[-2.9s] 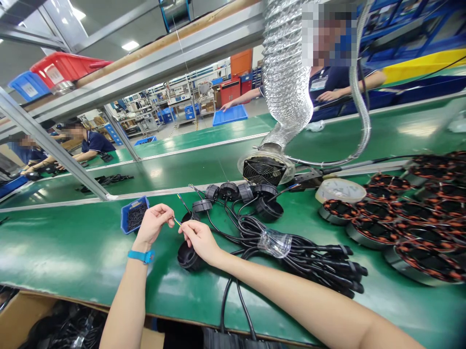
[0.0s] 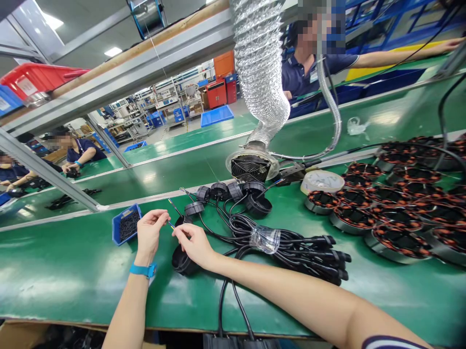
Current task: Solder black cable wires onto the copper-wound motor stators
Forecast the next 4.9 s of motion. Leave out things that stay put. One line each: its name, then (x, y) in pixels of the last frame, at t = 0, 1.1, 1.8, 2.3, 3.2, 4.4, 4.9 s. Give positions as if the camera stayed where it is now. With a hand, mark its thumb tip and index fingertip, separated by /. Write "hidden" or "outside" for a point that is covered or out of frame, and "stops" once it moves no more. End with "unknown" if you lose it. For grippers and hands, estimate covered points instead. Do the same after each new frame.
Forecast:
left hand: (169, 214)/(167, 212) (170, 216)/(168, 220) (174, 223)/(170, 229) (174, 224)/(173, 219) (169, 229)/(170, 221) unknown
right hand: (176, 230)/(172, 238) (176, 230)/(172, 239) (175, 232)/(171, 240) (175, 231)/(174, 241) (177, 238)/(172, 235) (172, 243)/(174, 232) unknown

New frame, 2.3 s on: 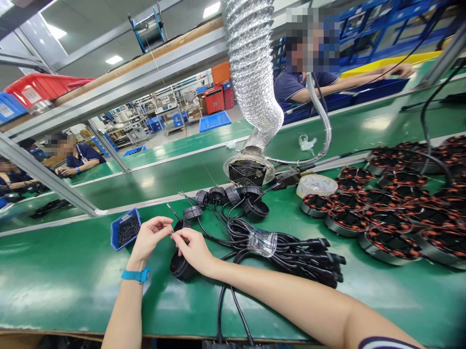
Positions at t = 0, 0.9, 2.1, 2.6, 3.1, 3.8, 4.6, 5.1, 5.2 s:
black round motor cap with cable: (182, 266) (180, 264) hidden hidden (187, 230) stops
black round motor cap with cable: (216, 345) (216, 345) hidden hidden hidden hidden (169, 283) (171, 275) (172, 273)
right hand: (174, 235)/(172, 245) (176, 243)/(171, 240) (170, 248)/(172, 237) unknown

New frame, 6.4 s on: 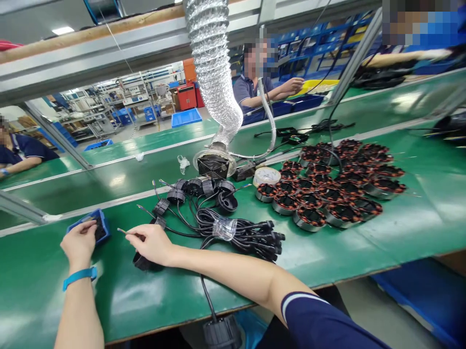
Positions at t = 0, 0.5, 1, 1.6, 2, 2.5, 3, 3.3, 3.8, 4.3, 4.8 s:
left hand: (96, 224)/(96, 223) (91, 223)/(93, 218) (116, 226)/(113, 221) (118, 229)/(116, 223) (125, 232)/(124, 226) (119, 226)/(116, 222) (119, 226)/(117, 222) (120, 227)/(117, 222) (123, 226)/(120, 228) (124, 225)/(122, 230) (123, 226)/(122, 231)

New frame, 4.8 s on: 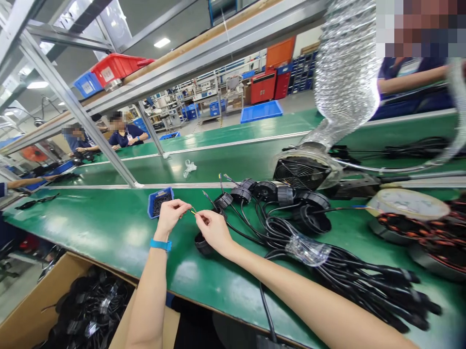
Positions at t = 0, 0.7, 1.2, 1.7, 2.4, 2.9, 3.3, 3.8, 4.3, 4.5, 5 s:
left hand: (192, 205)/(190, 210) (192, 206)/(192, 210) (193, 205)/(194, 205) (193, 201)/(192, 196) (193, 202)/(192, 196) (196, 203)/(195, 200) (197, 209)/(196, 206) (198, 209)/(195, 204) (198, 207)/(197, 199) (179, 197)/(178, 198) (158, 201)/(157, 201)
right hand: (198, 215)/(195, 222) (199, 214)/(196, 224) (198, 215)/(195, 224) (196, 216)/(192, 223) (197, 216)/(193, 223) (196, 216)/(193, 224) (199, 212)/(195, 219) (200, 222)/(197, 216) (198, 222)/(198, 212) (207, 280)/(206, 266) outside

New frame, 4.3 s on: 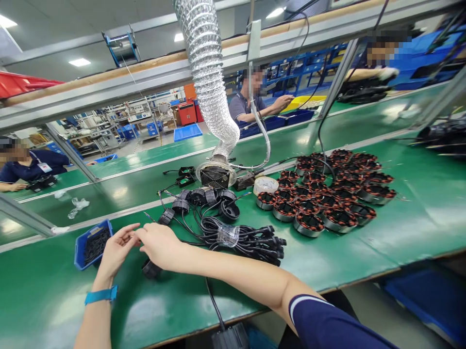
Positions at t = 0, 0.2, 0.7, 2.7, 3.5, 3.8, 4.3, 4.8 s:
black round motor cap with cable: (152, 269) (146, 244) stops
black round motor cap with cable: (229, 338) (229, 338) hidden hidden (156, 269) (154, 270) (155, 264) (157, 261)
left hand: (138, 234)/(138, 226) (116, 230)/(116, 231) (89, 244)/(88, 244) unknown
right hand: (139, 251)/(138, 240) (153, 313)/(150, 298) outside (133, 281)/(130, 278) (138, 254)/(133, 261) (139, 248)/(139, 259) (148, 240)/(143, 250) (151, 237)/(146, 246)

